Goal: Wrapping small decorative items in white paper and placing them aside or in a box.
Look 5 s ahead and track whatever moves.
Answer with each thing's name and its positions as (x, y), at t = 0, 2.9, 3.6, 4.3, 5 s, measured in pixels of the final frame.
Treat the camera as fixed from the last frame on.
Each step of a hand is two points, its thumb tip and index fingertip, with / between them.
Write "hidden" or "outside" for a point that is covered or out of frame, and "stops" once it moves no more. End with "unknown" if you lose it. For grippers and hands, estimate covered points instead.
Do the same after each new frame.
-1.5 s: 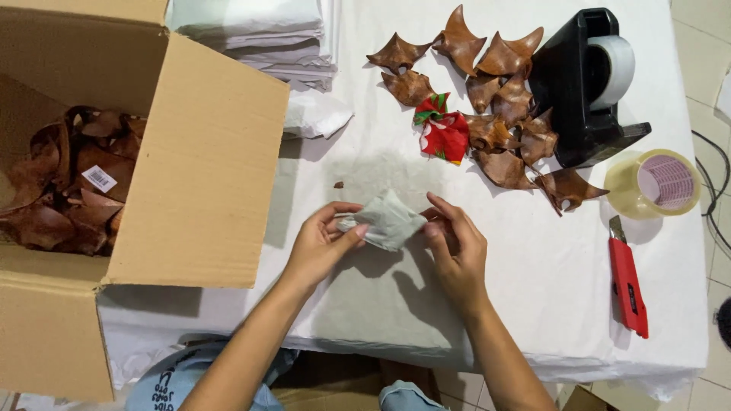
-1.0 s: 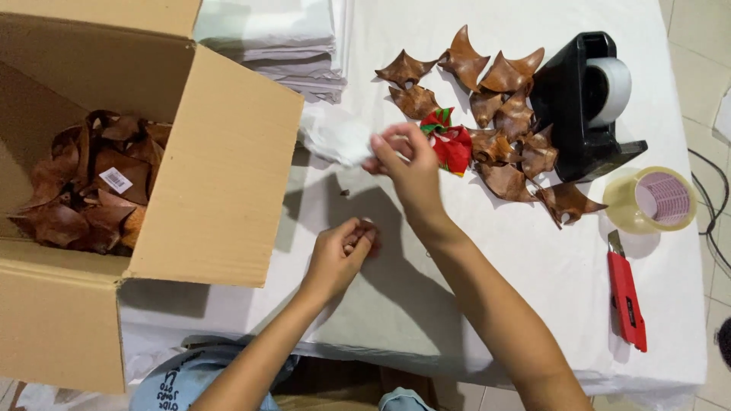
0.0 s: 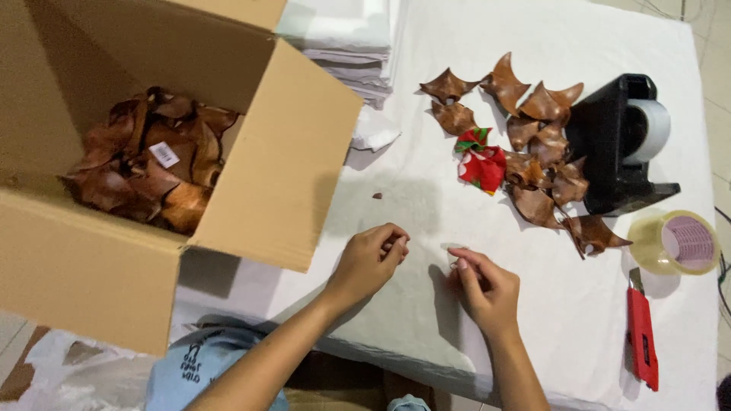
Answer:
crumpled white paper sheet: hidden outside (404, 262) (423, 249) (432, 261)
left hand: (403, 240)/(406, 242) outside (434, 324)/(455, 288) (404, 280)/(397, 243) (418, 289)/(400, 222)
right hand: (463, 257)/(455, 246) (451, 276)/(438, 254) (502, 275)/(511, 270) (399, 240)/(403, 204) (464, 247)/(477, 224)

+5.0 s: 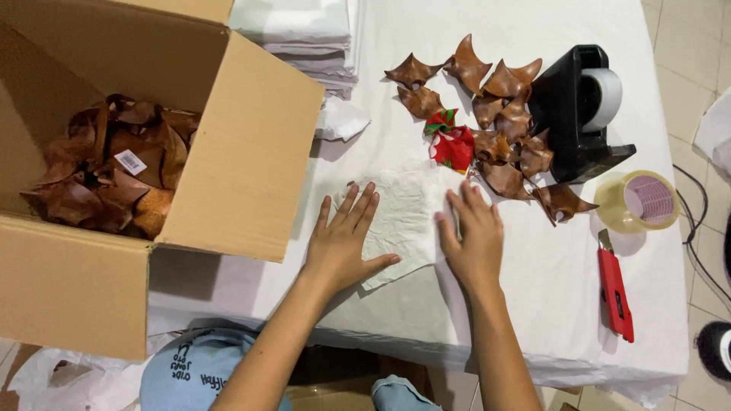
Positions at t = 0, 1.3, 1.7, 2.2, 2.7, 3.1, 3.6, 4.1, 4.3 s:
crumpled white paper sheet: (405, 223) (407, 230) (407, 230) (407, 230) (407, 230) (405, 233) (410, 211) (413, 211) (421, 213)
brown wooden manta ray figurine: (505, 179) (499, 188) (424, 216) (414, 221) (417, 221) (410, 218) (403, 210) hidden hidden
left hand: (399, 258)/(376, 196) (385, 272)/(360, 200) (406, 279)/(379, 204) (407, 278)/(375, 199) (361, 238)/(376, 227) (370, 260)/(380, 251) (387, 222)/(384, 221) stops
right hand: (440, 214)/(451, 190) (471, 193)/(523, 167) (419, 233)/(437, 196) (408, 240)/(418, 200) (464, 205)/(465, 189) (429, 230)/(415, 222) (415, 258)/(421, 234) (419, 232)/(428, 228) (461, 212)/(463, 205)

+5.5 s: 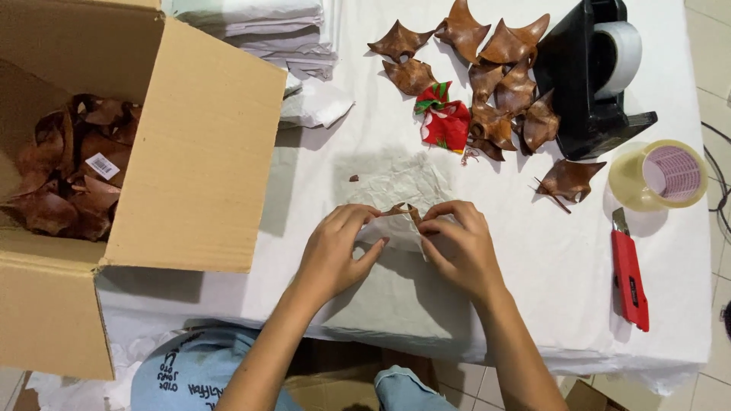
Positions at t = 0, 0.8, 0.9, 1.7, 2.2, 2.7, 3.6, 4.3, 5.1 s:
crumpled white paper sheet: (400, 205) (400, 204) (400, 203) (405, 208) (403, 206) (403, 202) (408, 201) (399, 191) (407, 191)
left hand: (382, 240)/(378, 219) (379, 218)/(374, 206) (378, 217)/(374, 196) (404, 236)/(391, 207) (407, 227)/(390, 204) (407, 219)/(411, 200) (405, 229)/(410, 198) (406, 230)/(409, 199) (406, 233)/(412, 222)
right hand: (421, 235)/(419, 227) (419, 219)/(429, 218) (420, 217)/(430, 216) (463, 224)/(475, 228) (425, 232)/(455, 236) (436, 230)/(438, 230) (450, 245)/(441, 242) (417, 206)/(419, 201) (451, 169)/(460, 172)

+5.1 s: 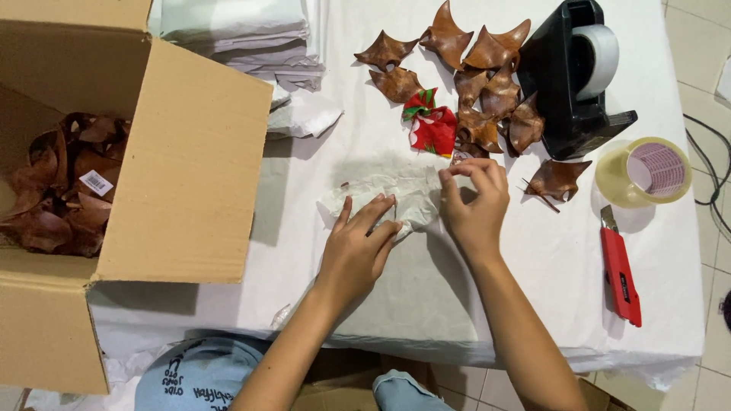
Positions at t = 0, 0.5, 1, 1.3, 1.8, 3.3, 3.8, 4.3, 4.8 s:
crumpled white paper sheet: (394, 196) (392, 195) (376, 194) (369, 194) (369, 193) (375, 200) (378, 204) stops
left hand: (396, 237)/(401, 227) (401, 236)/(401, 228) (397, 234)/(395, 230) (394, 235)/(392, 230) (390, 235)/(388, 228) (375, 233)/(392, 214) (368, 236)/(388, 216) (356, 232)/(384, 209) (356, 231)/(378, 218)
right hand: (437, 173)/(446, 176) (412, 207)/(434, 153) (408, 214)/(412, 187) (402, 222)/(398, 213) (394, 225)/(395, 218) (399, 203)/(402, 199) (398, 218)/(395, 212) (401, 220)/(385, 216) (384, 201)/(380, 162)

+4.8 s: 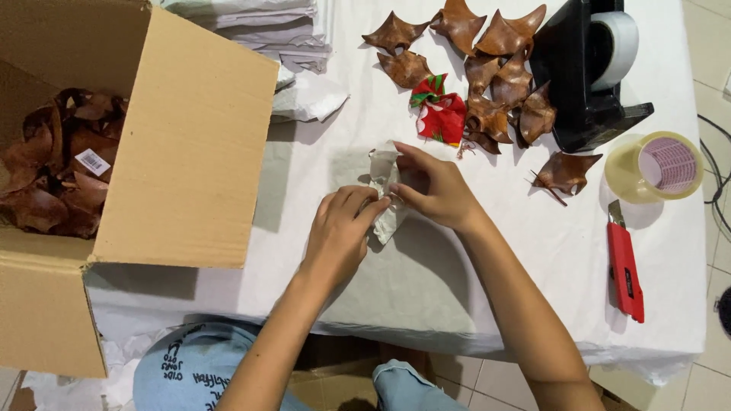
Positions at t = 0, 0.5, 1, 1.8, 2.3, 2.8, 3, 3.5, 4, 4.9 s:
crumpled white paper sheet: (385, 194) (386, 206) (384, 207) (385, 207) stops
strip of clear tape: hidden hidden hidden hidden hidden hidden hidden (640, 77) (642, 115) (640, 129)
right hand: (393, 188)/(390, 148) (391, 190)/(382, 186) (397, 202)/(385, 190) (394, 205)/(393, 179) (571, 128)/(581, 112) (641, 90)/(650, 75) (642, 92)/(655, 75) (661, 86)/(678, 69) (672, 117)/(690, 112) (631, 128)/(642, 130)

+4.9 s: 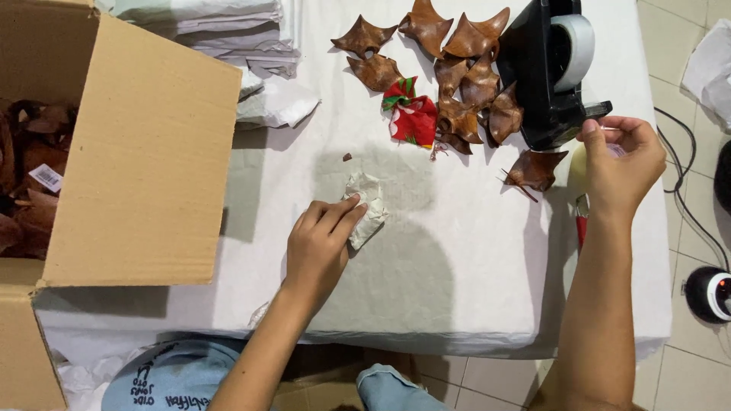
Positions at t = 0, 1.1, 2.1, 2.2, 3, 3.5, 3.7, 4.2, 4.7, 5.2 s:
strip of clear tape: (598, 124) (472, 182) (362, 202) (362, 201) (371, 193) (380, 212) (368, 205) (361, 205) (361, 206) (357, 199)
left hand: (337, 230)/(361, 205) (340, 224)/(357, 209) (341, 216)/(349, 201) (341, 216)/(349, 201) (338, 218)/(350, 203) (334, 219)/(347, 194) (333, 220)/(349, 193) (341, 220)/(362, 203) (344, 219)/(360, 209) (342, 220)/(355, 210)
right hand: (591, 124)/(600, 125) (466, 193)/(468, 192) (357, 202)/(379, 196) (357, 201)/(378, 196) (385, 174)/(385, 186) (393, 192)/(386, 195) (386, 208)/(378, 201) (381, 238)/(369, 211) (367, 198)/(377, 188) (359, 198)/(373, 194)

